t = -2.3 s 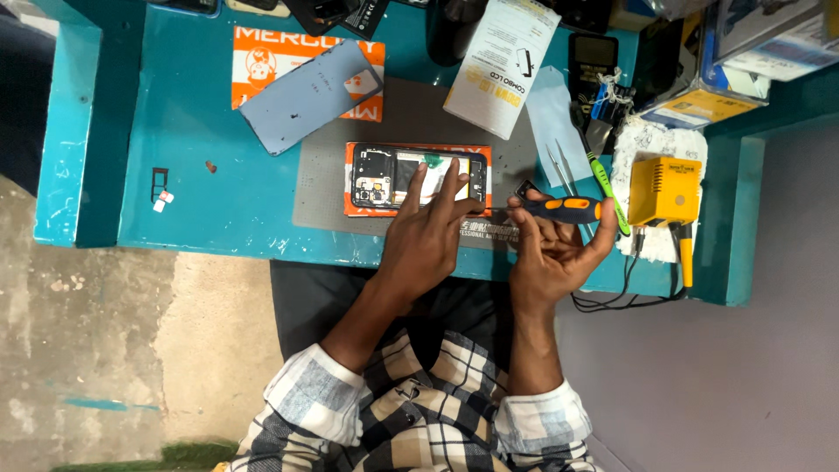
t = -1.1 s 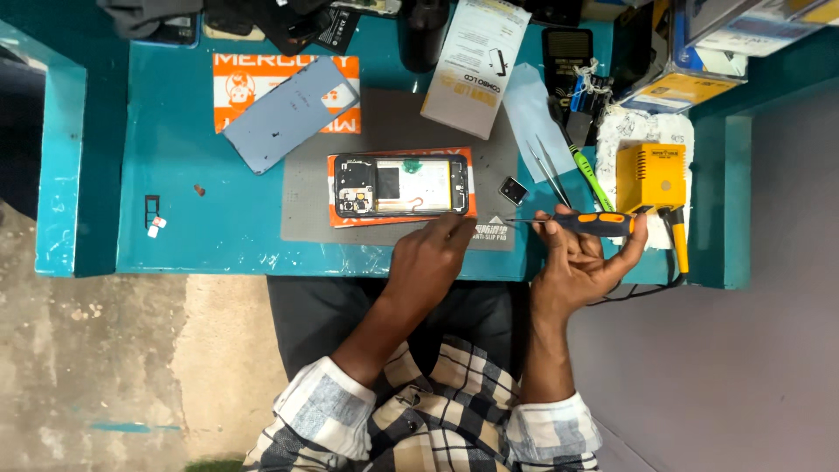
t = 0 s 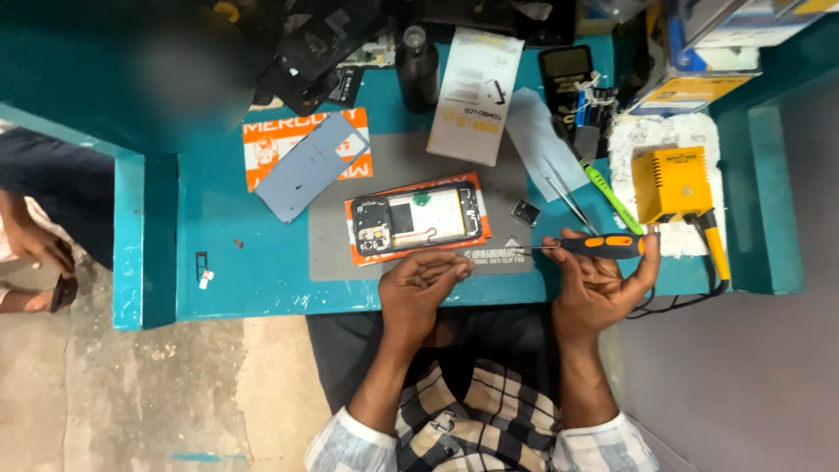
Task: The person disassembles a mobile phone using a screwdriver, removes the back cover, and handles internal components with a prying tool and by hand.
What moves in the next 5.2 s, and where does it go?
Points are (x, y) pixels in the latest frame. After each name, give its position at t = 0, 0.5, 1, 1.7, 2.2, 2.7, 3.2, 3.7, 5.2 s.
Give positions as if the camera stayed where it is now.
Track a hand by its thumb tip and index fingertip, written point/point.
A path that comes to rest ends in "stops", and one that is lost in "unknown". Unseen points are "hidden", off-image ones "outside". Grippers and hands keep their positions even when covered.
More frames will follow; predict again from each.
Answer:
black and orange screwdriver: (593, 245) (591, 248) (569, 275) (558, 300) (554, 257) (562, 263) (549, 271) (548, 272) (539, 237)
left hand: (456, 269)/(452, 256) (459, 270)/(451, 249) (465, 274)/(452, 254) (463, 280)/(433, 246) (470, 261)/(455, 228) (466, 254)/(436, 217) (466, 256)/(434, 218) (466, 258)/(437, 215) (438, 246)/(442, 194)
right hand: (568, 250)/(646, 235) (569, 250)/(647, 242) (534, 277)/(628, 268) (524, 290)/(618, 303) (529, 257)/(609, 250) (530, 261)/(616, 261) (517, 270)/(600, 269) (515, 270)/(599, 270) (517, 244)/(584, 231)

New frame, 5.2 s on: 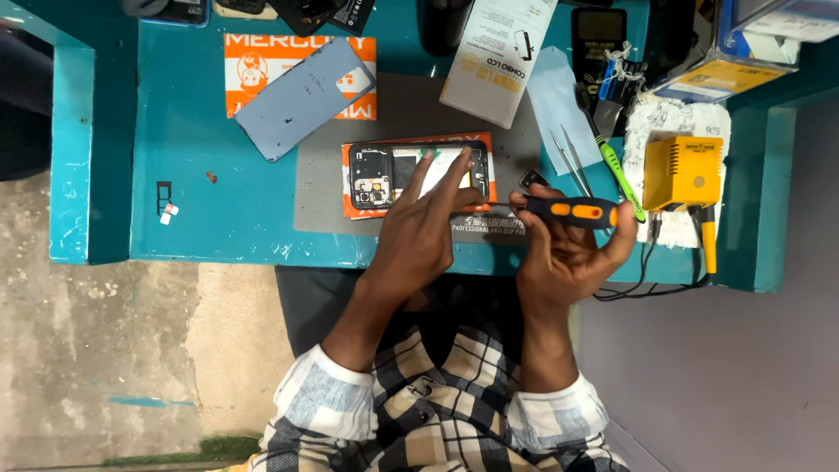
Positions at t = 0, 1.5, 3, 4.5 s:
black and orange screwdriver: (562, 210) (541, 195) (528, 185) (527, 184)
left hand: (447, 209)/(465, 149) (449, 210)/(452, 154) (437, 213)/(439, 148) (448, 212)/(445, 161)
right hand: (533, 214)/(618, 208) (516, 204)/(591, 183) (508, 198)/(572, 164) (502, 196)/(563, 164)

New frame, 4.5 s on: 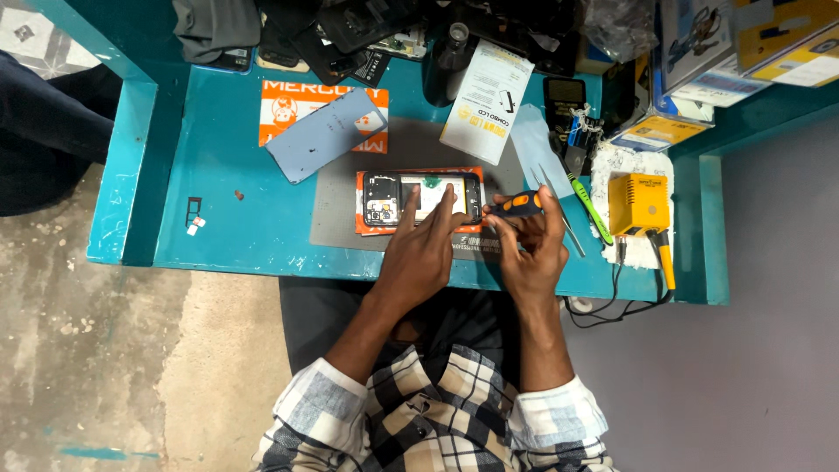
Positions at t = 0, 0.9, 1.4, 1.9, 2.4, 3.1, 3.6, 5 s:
black and orange screwdriver: (515, 206) (515, 205) (517, 205) (545, 209) (542, 210) (536, 212) (528, 213) (507, 199)
left hand: (449, 234)/(449, 188) (448, 234)/(446, 186) (444, 235)/(443, 185) (463, 241)/(466, 219) (464, 242)/(470, 220) (463, 238)/(473, 220) (445, 231)/(458, 218) (388, 220)/(373, 182)
right hand: (494, 219)/(543, 187) (494, 219)/(542, 187) (496, 218)/(544, 188) (521, 218)/(594, 197) (517, 218)/(589, 197) (512, 221)/(579, 197) (505, 222)/(566, 197) (486, 216)/(526, 178)

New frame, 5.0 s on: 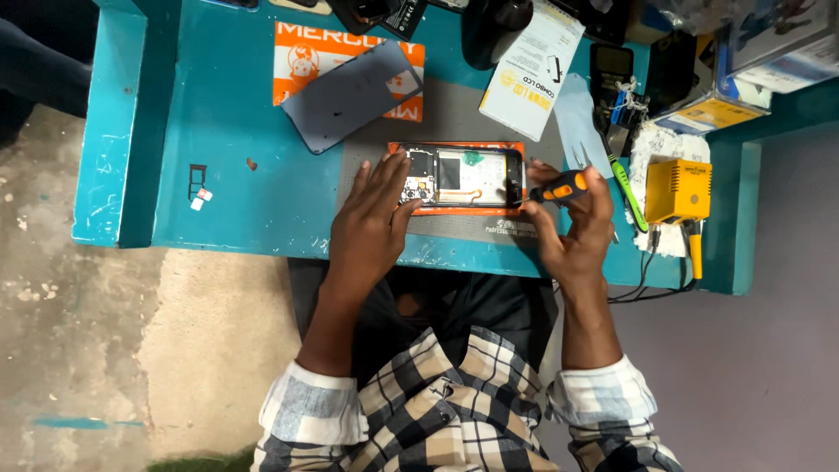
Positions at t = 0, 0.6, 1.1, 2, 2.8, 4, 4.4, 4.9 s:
black and orange screwdriver: (558, 189) (559, 191) (550, 181) (538, 185) (545, 179) (551, 189) (544, 171) (538, 172)
left hand: (417, 200)/(404, 156) (331, 143)/(329, 129) (319, 121)/(335, 104) (316, 133)/(326, 116) (326, 118)/(333, 112) (445, 231)/(444, 227) stops
right hand: (528, 203)/(590, 169) (528, 209)/(586, 172) (527, 204)/(576, 165) (517, 211)/(552, 167) (524, 208)/(568, 161) (509, 202)/(582, 167) (531, 193)/(564, 142) (519, 200)/(562, 150)

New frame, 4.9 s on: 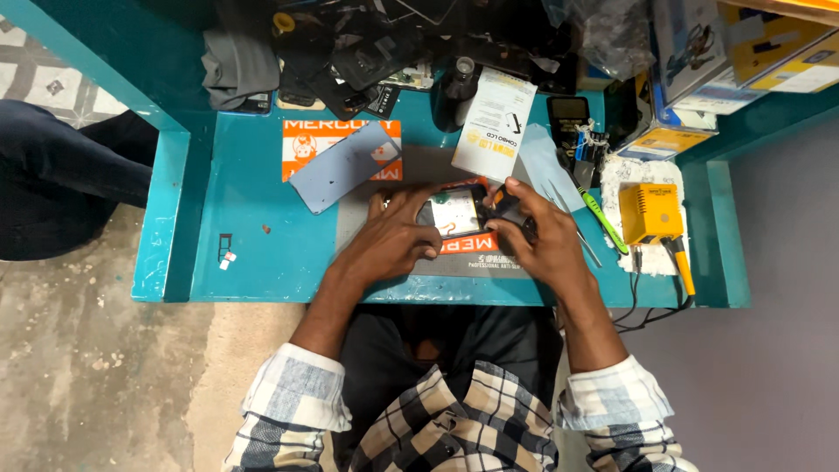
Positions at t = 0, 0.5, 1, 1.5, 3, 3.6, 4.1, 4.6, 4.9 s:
black and orange screwdriver: (498, 201) (502, 196) (496, 201) (494, 196) (503, 200) (583, 185) (580, 257) (579, 278) (578, 283)
left hand: (433, 259)/(429, 254) (432, 256)/(431, 250) (429, 256)/(427, 252) (427, 256)/(426, 252) (433, 259)/(432, 249) (439, 246)/(439, 240) (479, 263)/(478, 255) (486, 262)/(488, 255) (484, 263)/(486, 255)
right hand: (489, 227)/(511, 179) (491, 220)/(516, 169) (487, 228)/(502, 180) (481, 224)/(505, 174) (480, 223)/(507, 171) (560, 187)/(624, 162) (551, 260)/(626, 243) (537, 271)/(628, 276) (537, 274)/(631, 283)

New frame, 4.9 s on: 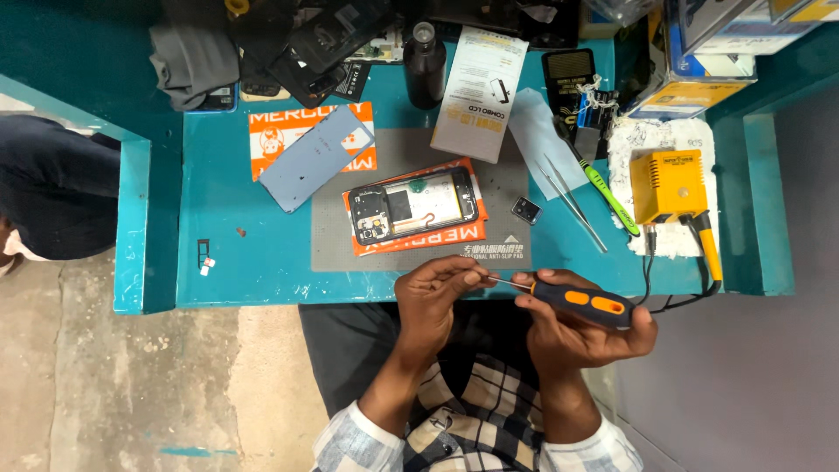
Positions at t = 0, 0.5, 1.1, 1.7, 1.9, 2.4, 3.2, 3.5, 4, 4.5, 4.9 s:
black and orange screwdriver: (574, 300) (571, 290) (563, 250) (538, 235) (537, 217) (526, 207) (516, 207) (505, 203) stops
left hand: (473, 272)/(476, 263) (474, 274)/(477, 264) (488, 257)/(487, 249) (485, 249)/(483, 241) (472, 238)/(479, 221) (450, 235)/(470, 205) (443, 238)/(465, 218) (442, 239)/(460, 218) (418, 232)/(414, 200) (408, 254)/(373, 200) (288, 215)/(284, 200)
right hand: (531, 285)/(633, 305) (534, 282)/(625, 280) (531, 255)/(608, 238) (521, 242)/(573, 222) (514, 228)/(572, 199) (503, 218)/(553, 189) (497, 219)/(543, 188) (491, 217)/(527, 179) (476, 222)/(517, 168) (477, 217)/(514, 159) (489, 219)/(520, 165)

